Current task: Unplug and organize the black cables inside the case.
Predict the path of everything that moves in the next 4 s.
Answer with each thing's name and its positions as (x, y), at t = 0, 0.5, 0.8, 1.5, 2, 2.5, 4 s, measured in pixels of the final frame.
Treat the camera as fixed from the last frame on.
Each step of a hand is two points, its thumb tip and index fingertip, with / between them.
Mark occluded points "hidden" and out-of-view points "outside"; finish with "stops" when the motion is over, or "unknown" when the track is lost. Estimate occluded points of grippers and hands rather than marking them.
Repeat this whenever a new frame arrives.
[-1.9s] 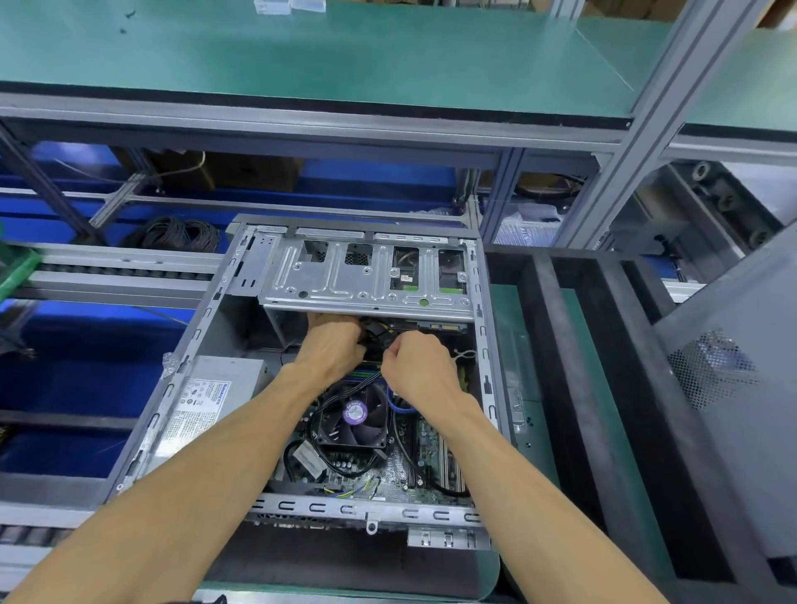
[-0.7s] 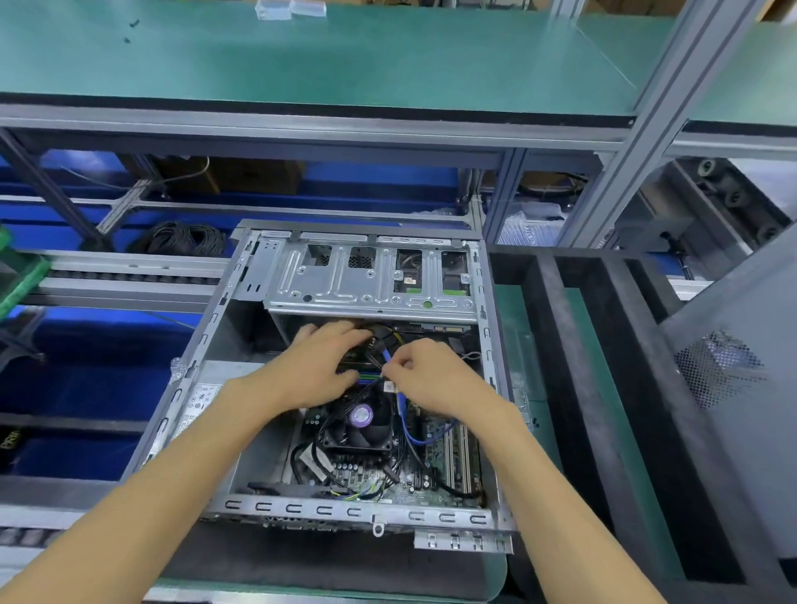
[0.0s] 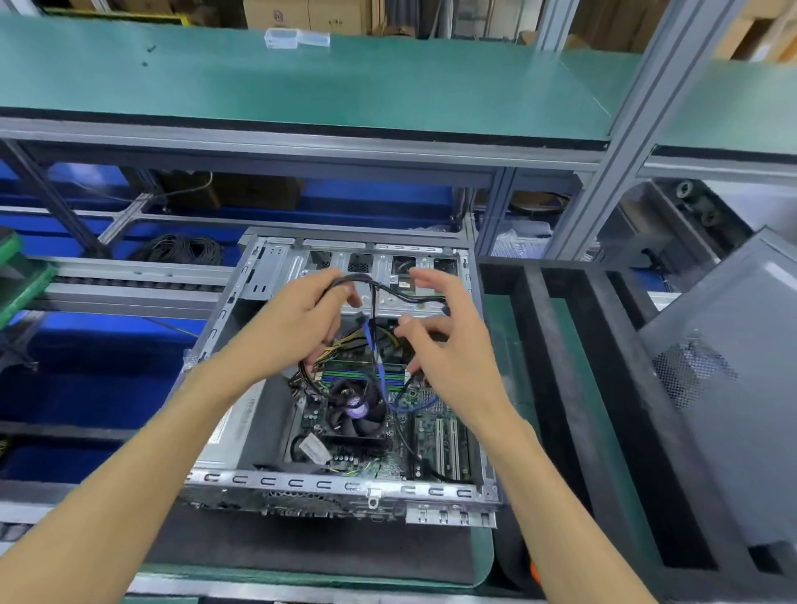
black SATA power cable: (371, 286) (429, 244) (539, 309) (606, 365) (596, 401) stops
blue SATA cable: (391, 401) (391, 401) (391, 401) (391, 401) (391, 401) (391, 401) (407, 330)
left hand: (344, 282)/(355, 305) (378, 222)/(392, 246) (532, 333)/(517, 308) (583, 365)/(575, 375) (572, 354)/(574, 361) (502, 295)/(542, 303) (395, 306)/(380, 348)
right hand: (405, 314)/(410, 272) (478, 255)/(429, 271) (545, 282)/(533, 284) (660, 380)/(650, 375) (651, 371)/(643, 359) (596, 292)/(578, 279) (437, 339)/(422, 340)

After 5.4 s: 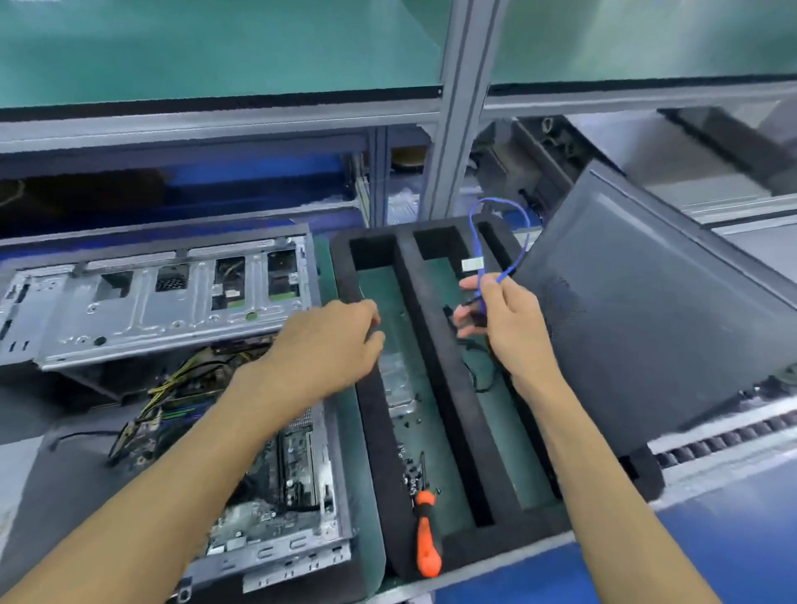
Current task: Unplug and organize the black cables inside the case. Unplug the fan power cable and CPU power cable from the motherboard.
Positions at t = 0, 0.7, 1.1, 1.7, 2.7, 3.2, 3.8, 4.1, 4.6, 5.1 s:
blue SATA cable: (498, 230) (468, 332) stops
long black cable: (271, 501) (271, 501) (271, 501) (294, 498) (277, 439) (207, 489) (235, 504) (223, 436) stops
thin multicolored fan cable: (187, 545) (187, 545) (187, 545) (187, 545) (187, 545) (187, 545) (160, 543) (148, 545) (155, 544) (167, 551)
black CPU power cable with white tag: hidden hidden hidden hidden hidden (95, 549) (94, 557) (106, 548) (146, 524) hidden
left hand: (383, 325)/(378, 317) (447, 315)/(457, 321) (383, 291)/(424, 294) (288, 477)/(291, 493) (290, 433)/(269, 474) (204, 446)/(190, 487) (154, 512)/(104, 558) (157, 468)/(139, 525) (176, 486)/(158, 523) (169, 486)/(137, 528)
right hand: (487, 284)/(461, 292) (515, 334)/(503, 337) (478, 282)/(464, 271) (305, 349)/(305, 305) (304, 347)/(304, 302) (183, 373)/(176, 398) (176, 489)/(180, 528) (138, 557)/(157, 569) (172, 523)/(187, 554) (192, 529)/(238, 520)

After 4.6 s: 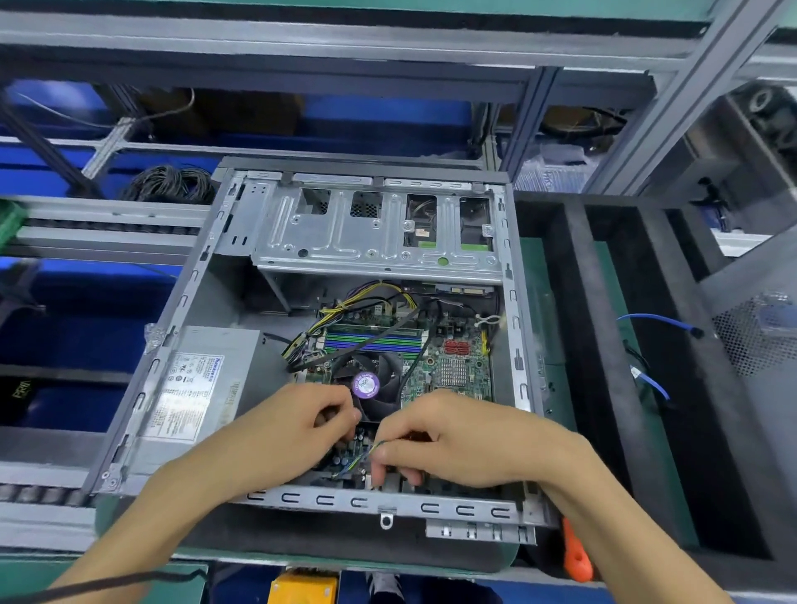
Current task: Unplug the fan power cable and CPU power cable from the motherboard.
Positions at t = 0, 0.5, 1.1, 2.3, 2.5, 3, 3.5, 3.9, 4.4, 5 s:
long black cable: (408, 376) (408, 376) (408, 376) (398, 437) (397, 438) (395, 437) (395, 435) stops
black CPU power cable with white tag: (334, 436) hidden hidden (329, 456) (330, 454) (327, 449) (325, 454) (324, 457) (321, 446) (317, 432)
left hand: (361, 409)/(345, 438) (352, 406)/(326, 436) (336, 391)/(331, 413) (326, 406)/(311, 433) (325, 407)/(309, 441) (329, 414)/(315, 439) (324, 411)/(316, 443) (339, 430)/(326, 451) (345, 453)/(312, 458) (340, 415)/(310, 440)
right hand: (373, 446)/(380, 479) (380, 456)/(427, 463) (377, 436)/(416, 437) (375, 379)/(376, 349) (375, 378)/(379, 353) (375, 376)/(378, 346) (374, 374)/(384, 355) (375, 372)/(386, 358) (373, 369)/(390, 362) (373, 371)/(395, 364)

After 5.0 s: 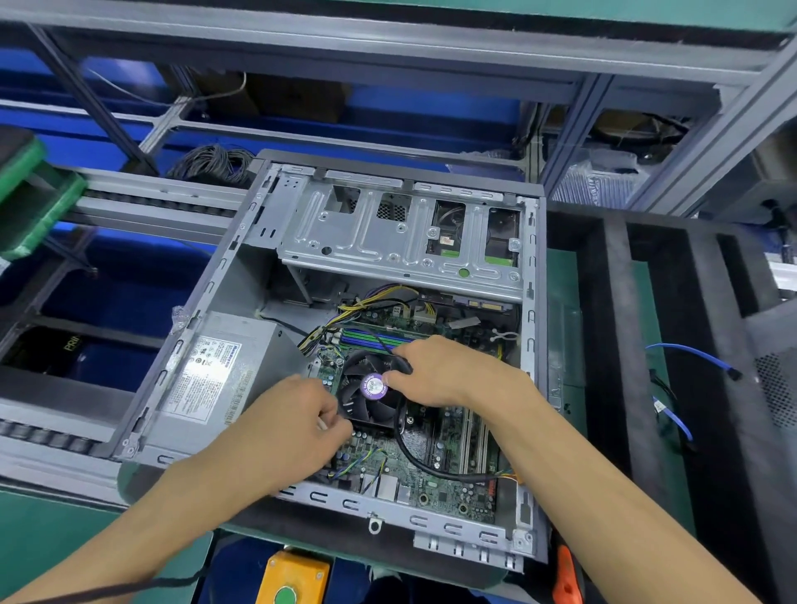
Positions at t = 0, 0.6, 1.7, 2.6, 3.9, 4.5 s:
long black cable: (400, 436) (383, 443) (383, 443) (383, 443) (383, 443) (399, 440)
yellow and black power cable bundle: (361, 306) (359, 304) (341, 313) (355, 337) (343, 316) (356, 305)
left hand: (346, 413)/(314, 434) (329, 392)/(295, 425) (301, 318)/(308, 309) (310, 324)/(327, 341) (343, 315)/(333, 309) (341, 300)/(332, 328)
right hand: (384, 372)/(407, 366) (314, 360)/(333, 356) (319, 362)/(332, 372) (392, 331)/(365, 324) (375, 326)/(352, 321) (445, 363)/(414, 348)

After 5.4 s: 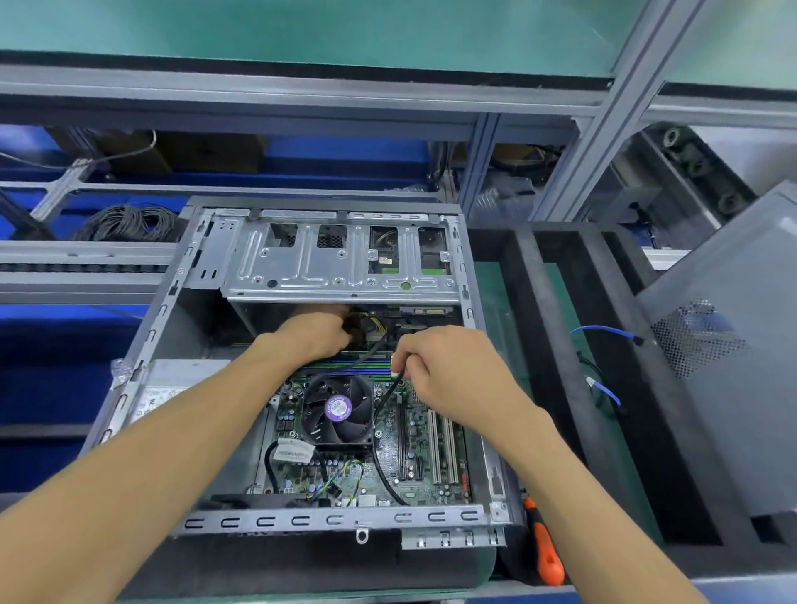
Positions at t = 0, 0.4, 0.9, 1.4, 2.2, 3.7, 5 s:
long black cable: (376, 423) (377, 426) (378, 428) (377, 429) (378, 427) (376, 441) (376, 441)
yellow and black power cable bundle: (369, 325) (372, 325) (376, 326) (374, 327) (387, 328) (382, 335) (326, 334)
left hand: (349, 334)/(343, 327) (346, 336)/(343, 332) (354, 339)/(343, 335) (352, 332)/(347, 328) (365, 331)/(365, 326) (368, 335)/(366, 329) (371, 348)/(384, 338)
right hand: (414, 354)/(394, 369) (417, 355)/(395, 371) (416, 354)/(394, 370) (415, 354)/(393, 371) (416, 354)/(397, 370) (472, 300)/(481, 279) (479, 298)/(473, 280)

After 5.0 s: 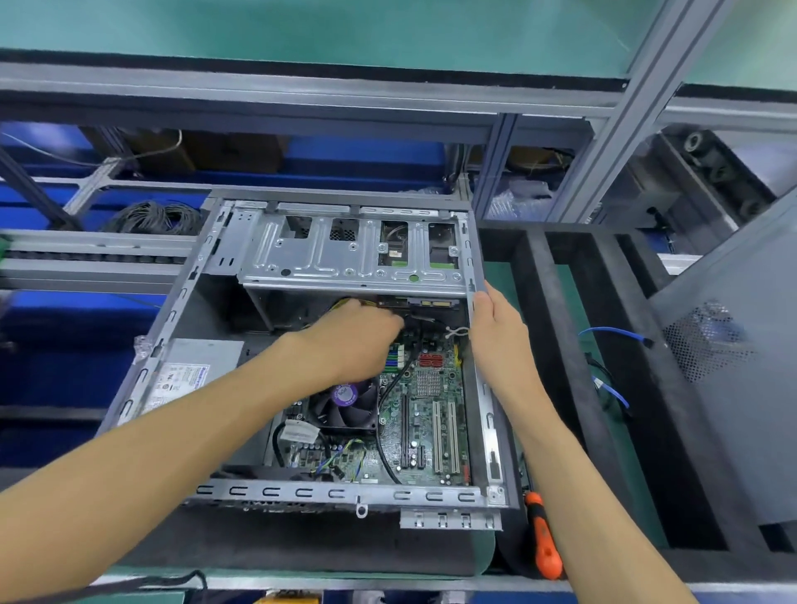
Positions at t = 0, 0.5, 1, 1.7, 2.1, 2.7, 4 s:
left hand: (378, 338)/(392, 329) (442, 343)/(430, 334) (460, 310)/(453, 314) (448, 318)/(458, 320) (441, 323)/(449, 324) (458, 334)/(450, 357) (460, 341)/(468, 363)

